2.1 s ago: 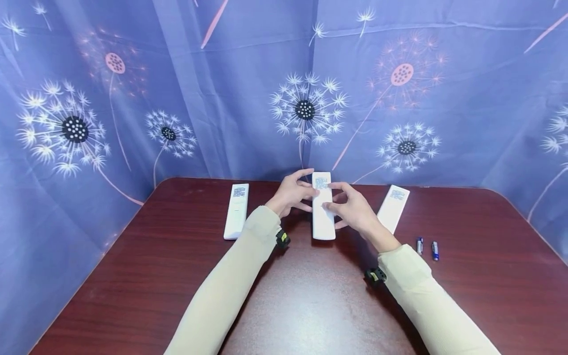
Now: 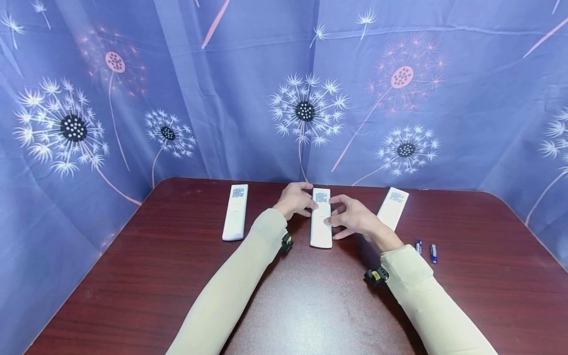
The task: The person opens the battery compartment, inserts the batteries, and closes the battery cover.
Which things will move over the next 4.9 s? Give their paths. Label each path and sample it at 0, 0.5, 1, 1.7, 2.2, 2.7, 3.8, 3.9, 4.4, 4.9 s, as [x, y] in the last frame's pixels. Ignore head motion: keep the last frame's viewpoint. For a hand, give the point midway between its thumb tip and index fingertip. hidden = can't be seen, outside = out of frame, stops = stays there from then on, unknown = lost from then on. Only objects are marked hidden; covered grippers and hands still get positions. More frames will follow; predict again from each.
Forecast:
left hand: [319, 197] [319, 192] [331, 183] [361, 186] [375, 192] [380, 200] [388, 210] [387, 210] [386, 206] [384, 198]
right hand: [330, 212] [334, 208] [347, 198] [371, 187] [386, 187] [397, 191] [403, 206] [403, 207] [402, 208] [399, 210]

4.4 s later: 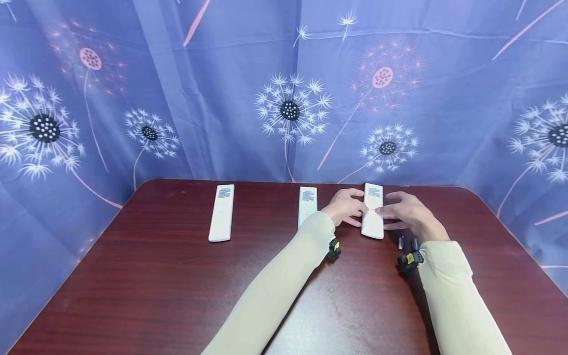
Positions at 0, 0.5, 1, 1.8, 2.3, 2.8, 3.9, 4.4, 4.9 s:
white remote control: [373, 211] [373, 211] [371, 212] [372, 211] [368, 199] [360, 191] [316, 185] [300, 185] [304, 187]
left hand: [370, 202] [368, 195] [369, 195] [367, 186] [362, 171] [353, 162] [319, 155] [307, 154] [308, 156]
right hand: [385, 204] [382, 207] [381, 208] [377, 207] [373, 197] [365, 192] [329, 187] [317, 190] [315, 195]

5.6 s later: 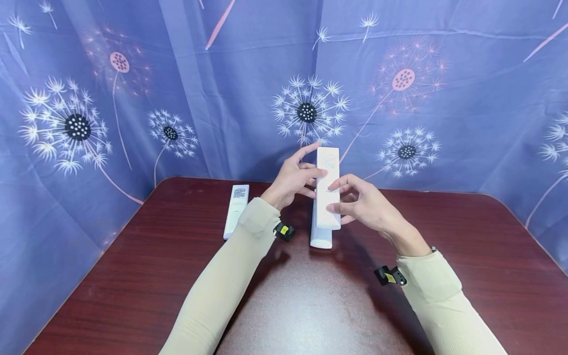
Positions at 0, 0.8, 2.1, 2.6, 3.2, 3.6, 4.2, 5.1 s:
white remote control: [328, 188] [329, 187] [320, 179] stops
white battery cover: hidden hidden [325, 194] [327, 192] [349, 179] [377, 172] [396, 178] [392, 207]
left hand: [326, 157] [327, 156] [315, 151] stops
right hand: [332, 200] [334, 199] [331, 190] [335, 186] [357, 174] [384, 164] [402, 170] [396, 201]

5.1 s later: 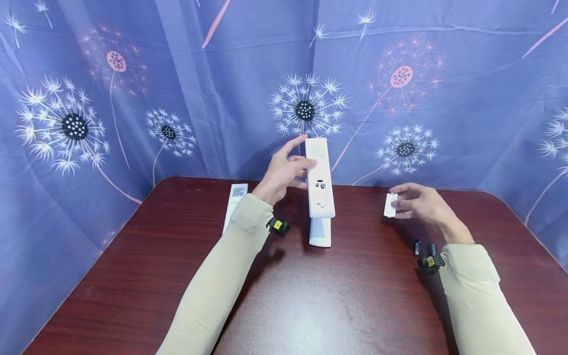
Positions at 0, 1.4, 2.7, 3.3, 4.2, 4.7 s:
right hand: [395, 199] [392, 210] [401, 210] [410, 225] [420, 243] [420, 246]

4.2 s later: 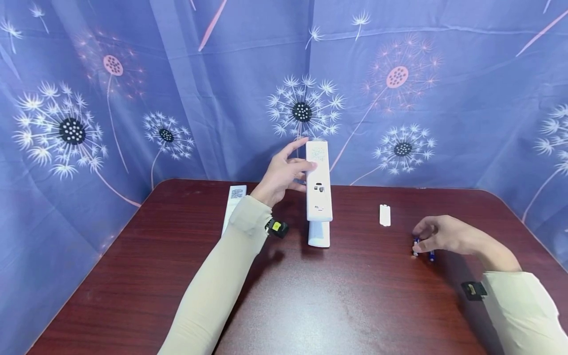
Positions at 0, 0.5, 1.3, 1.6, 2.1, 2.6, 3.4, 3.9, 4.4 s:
blue and silver battery: [415, 247] [415, 245] [414, 244] [413, 243] [420, 245] [420, 244] [410, 228] [403, 214] [391, 202]
right hand: [418, 242] [418, 244] [416, 243] [415, 243] [414, 240] [419, 243] [410, 221] [403, 209] [394, 199]

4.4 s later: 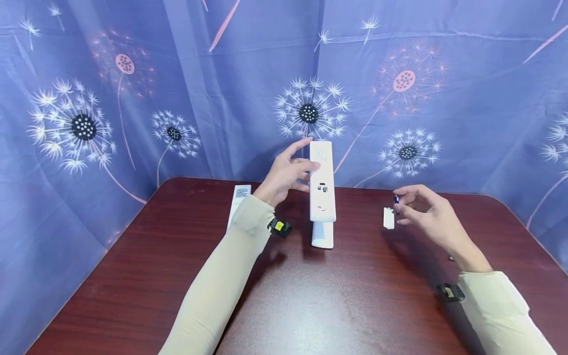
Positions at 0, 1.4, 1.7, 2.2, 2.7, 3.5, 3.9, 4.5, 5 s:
blue and silver battery: [396, 204] [354, 186] [342, 182] [333, 187] [324, 195] [323, 199] stops
right hand: [399, 201] [359, 182] [348, 178] [337, 182] [329, 188] [326, 191] [335, 176] stops

